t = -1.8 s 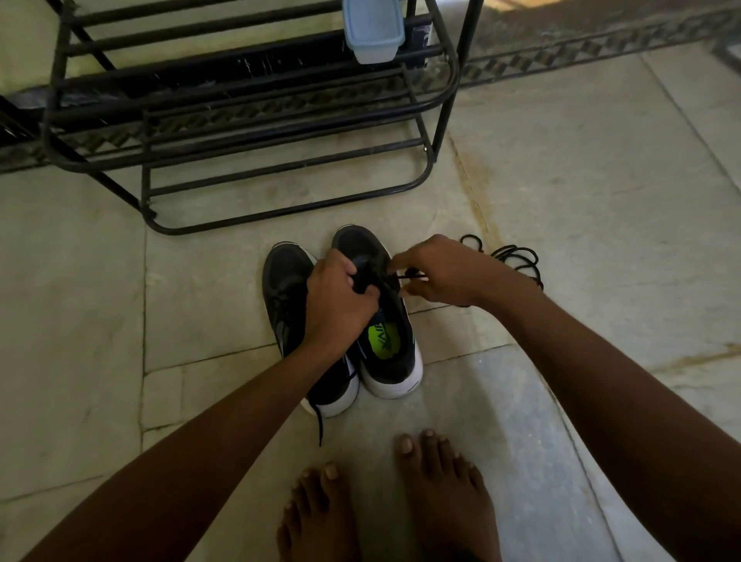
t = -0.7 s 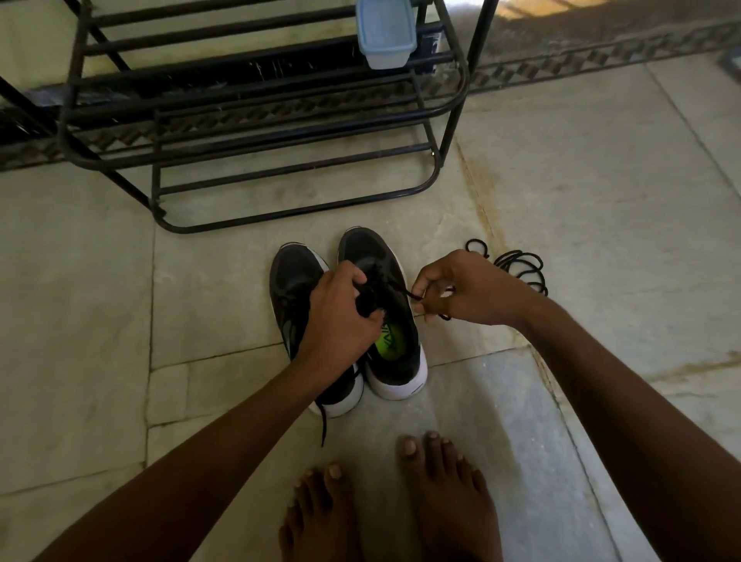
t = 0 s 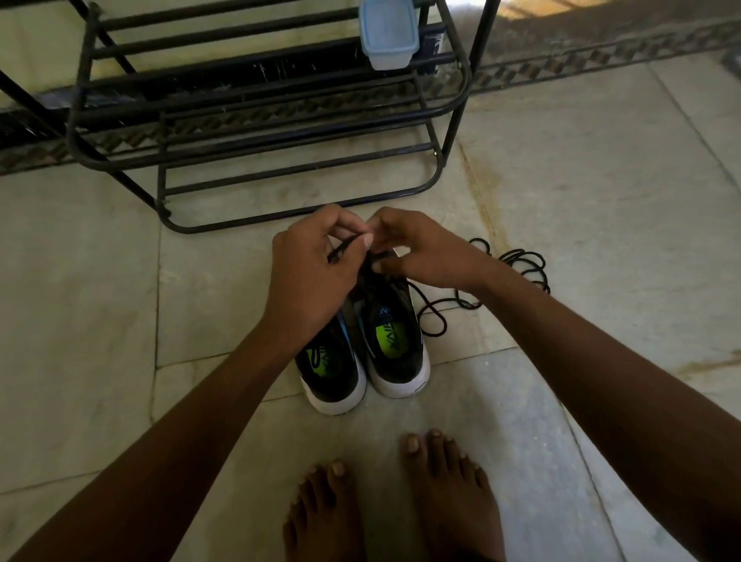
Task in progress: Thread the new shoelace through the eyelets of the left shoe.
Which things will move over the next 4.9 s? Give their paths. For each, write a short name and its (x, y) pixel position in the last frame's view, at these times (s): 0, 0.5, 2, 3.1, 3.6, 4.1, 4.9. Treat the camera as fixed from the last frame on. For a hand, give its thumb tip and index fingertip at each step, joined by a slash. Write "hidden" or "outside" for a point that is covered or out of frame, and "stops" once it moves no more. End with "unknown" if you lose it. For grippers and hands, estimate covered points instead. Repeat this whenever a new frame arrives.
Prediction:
black shoelace: (351, 243) (374, 223) (384, 263) (380, 266) (378, 269) (375, 275) (380, 277)
left hand: (364, 236)/(363, 228) (296, 246)/(306, 254) (388, 278)/(381, 276) (384, 281)/(374, 285) (383, 276)/(371, 287) (379, 272)/(368, 287) (384, 280)/(373, 291)
right hand: (380, 267)/(371, 246) (391, 220)/(391, 215) (419, 300)/(410, 298) (403, 293)/(403, 292) stops

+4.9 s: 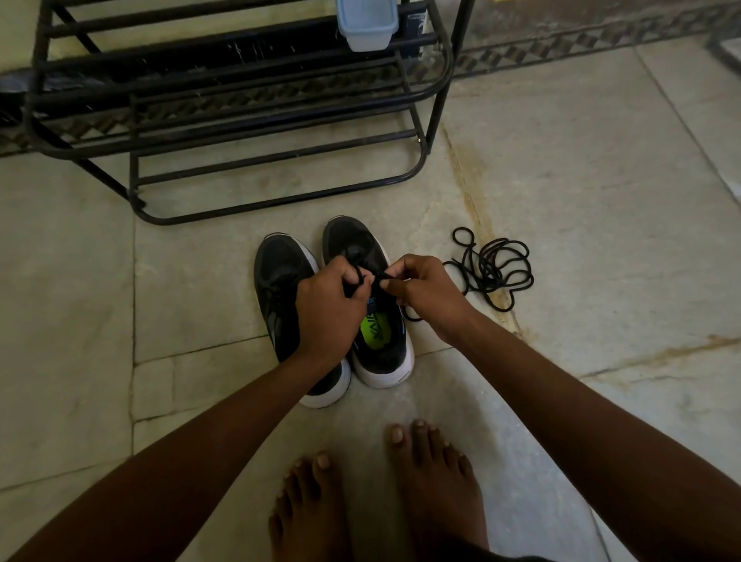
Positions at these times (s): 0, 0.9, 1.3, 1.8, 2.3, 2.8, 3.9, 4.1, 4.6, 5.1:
black shoelace: (361, 269) (365, 262) (370, 269) (376, 266) (388, 261) (402, 271) (399, 281) (409, 288) (394, 279) (386, 239)
left hand: (365, 272)/(355, 283) (371, 271)/(356, 278) (373, 269)/(363, 275) (380, 273)/(362, 276) (375, 301)/(366, 275) (360, 296)/(354, 274) (361, 293)/(353, 278) (365, 297)/(355, 281) (365, 298)/(352, 277) (374, 244)/(379, 242)
right hand: (387, 283)/(386, 283) (389, 284)/(384, 283) (388, 282)/(386, 283) (392, 271)/(382, 279) (412, 245)/(404, 247) (406, 274)/(409, 276) (414, 300)/(405, 300) (424, 323)/(416, 330) (395, 270)/(388, 261) (389, 289)/(391, 271)

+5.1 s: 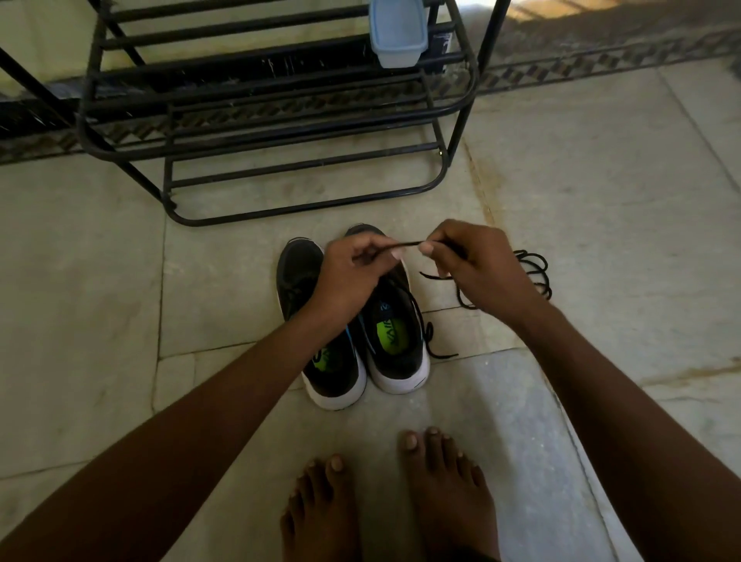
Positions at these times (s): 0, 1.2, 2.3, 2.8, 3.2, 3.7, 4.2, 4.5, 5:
black shoelace: (408, 245) (413, 271) (382, 271) (385, 271) (384, 275) (384, 275) (380, 274) (382, 274) (387, 272)
left hand: (395, 250)/(400, 247) (361, 303)/(363, 294) stops
right hand: (409, 294)/(411, 276) (402, 283)/(406, 277) (380, 288)/(382, 267) (383, 290)/(385, 262) (383, 290)/(380, 264) (382, 288)/(382, 262) (382, 290)/(373, 261) (381, 289)/(381, 262) (383, 285)/(395, 262)

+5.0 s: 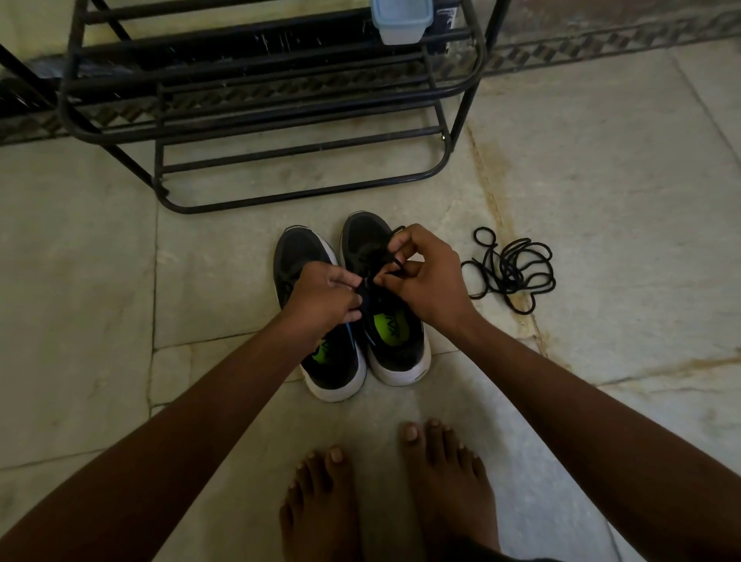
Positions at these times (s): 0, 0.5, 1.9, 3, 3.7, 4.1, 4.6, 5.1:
black shoelace: (389, 263) (387, 263) (384, 267) (343, 253) (358, 268) (370, 294) (365, 255) (349, 237)
left hand: (359, 298)/(364, 283) (359, 298)/(364, 283) (362, 293)/(365, 282) (310, 241)/(320, 238) (360, 253)/(366, 272) (375, 303)/(379, 310) (327, 257)/(337, 259) (304, 251)/(303, 253)
right hand: (385, 277)/(397, 253) (383, 276)/(396, 253) (379, 282)/(389, 258) (396, 297)/(397, 252) (392, 296)/(406, 261) (391, 299)/(386, 256) (396, 271)/(387, 242) (403, 262)/(392, 241)

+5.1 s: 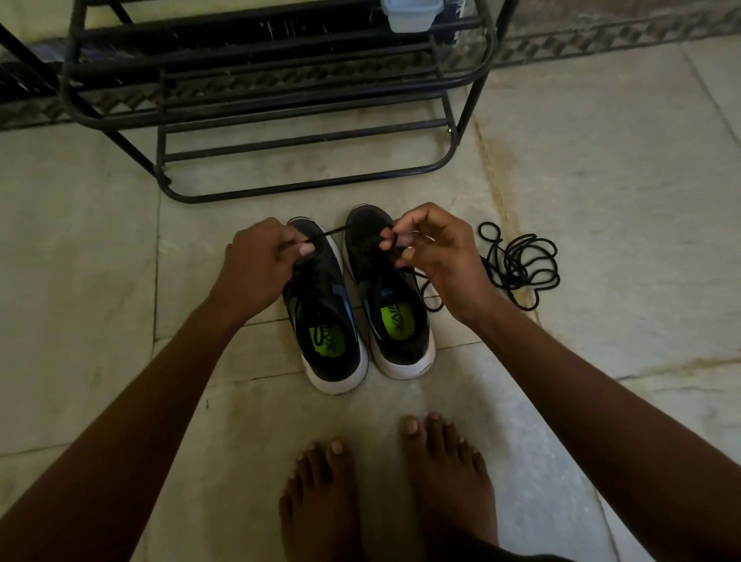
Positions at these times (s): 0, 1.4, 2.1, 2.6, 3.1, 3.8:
black shoelace: (353, 229) (414, 251) (413, 255) (393, 261) (394, 263) (387, 268)
left hand: (308, 242)/(307, 244) (360, 211)/(365, 205) (384, 288)/(371, 277) (371, 298)/(364, 283) stops
right hand: (408, 255)/(397, 234) (431, 260)/(427, 270) (417, 272)/(412, 265) (386, 275)/(395, 274) (388, 283)/(393, 272) (383, 287)/(389, 275)

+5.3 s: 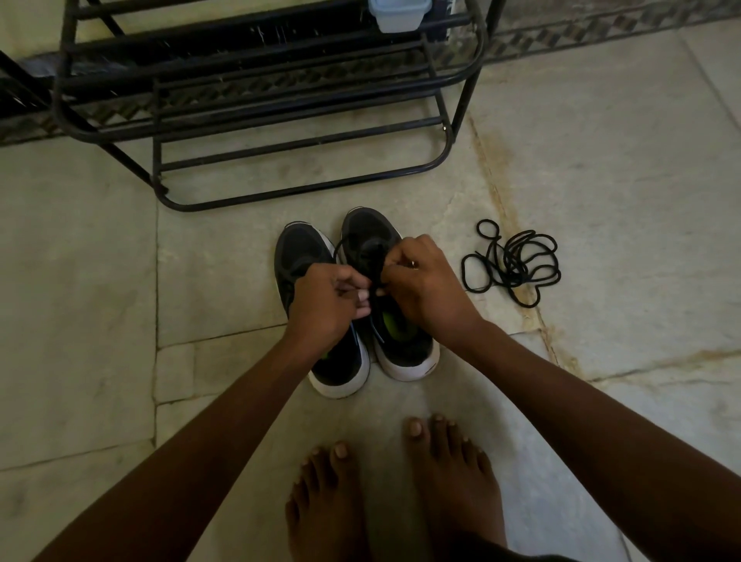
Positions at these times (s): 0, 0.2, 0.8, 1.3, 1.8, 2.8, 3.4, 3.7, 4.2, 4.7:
black shoelace: (380, 276) (378, 280) (344, 258) (343, 261) (338, 259) (347, 249) (347, 249) (343, 253) (368, 222) (358, 221)
left hand: (363, 294)/(370, 288) (364, 290)/(371, 286) (318, 243)/(329, 243) (352, 268)/(351, 269) (358, 254)/(352, 265) (327, 248)/(345, 229) (361, 252)/(357, 253) (351, 243)/(352, 247) (361, 189)/(364, 183) (293, 225)/(297, 228)
right hand: (389, 276)/(387, 279) (387, 291)/(388, 285) (403, 295)/(411, 279) (406, 296)/(409, 281) (405, 297)/(408, 280) (403, 297)/(408, 279) (402, 297)/(408, 280) (401, 298)/(407, 281) (384, 259)/(386, 227) (402, 239)/(402, 226)

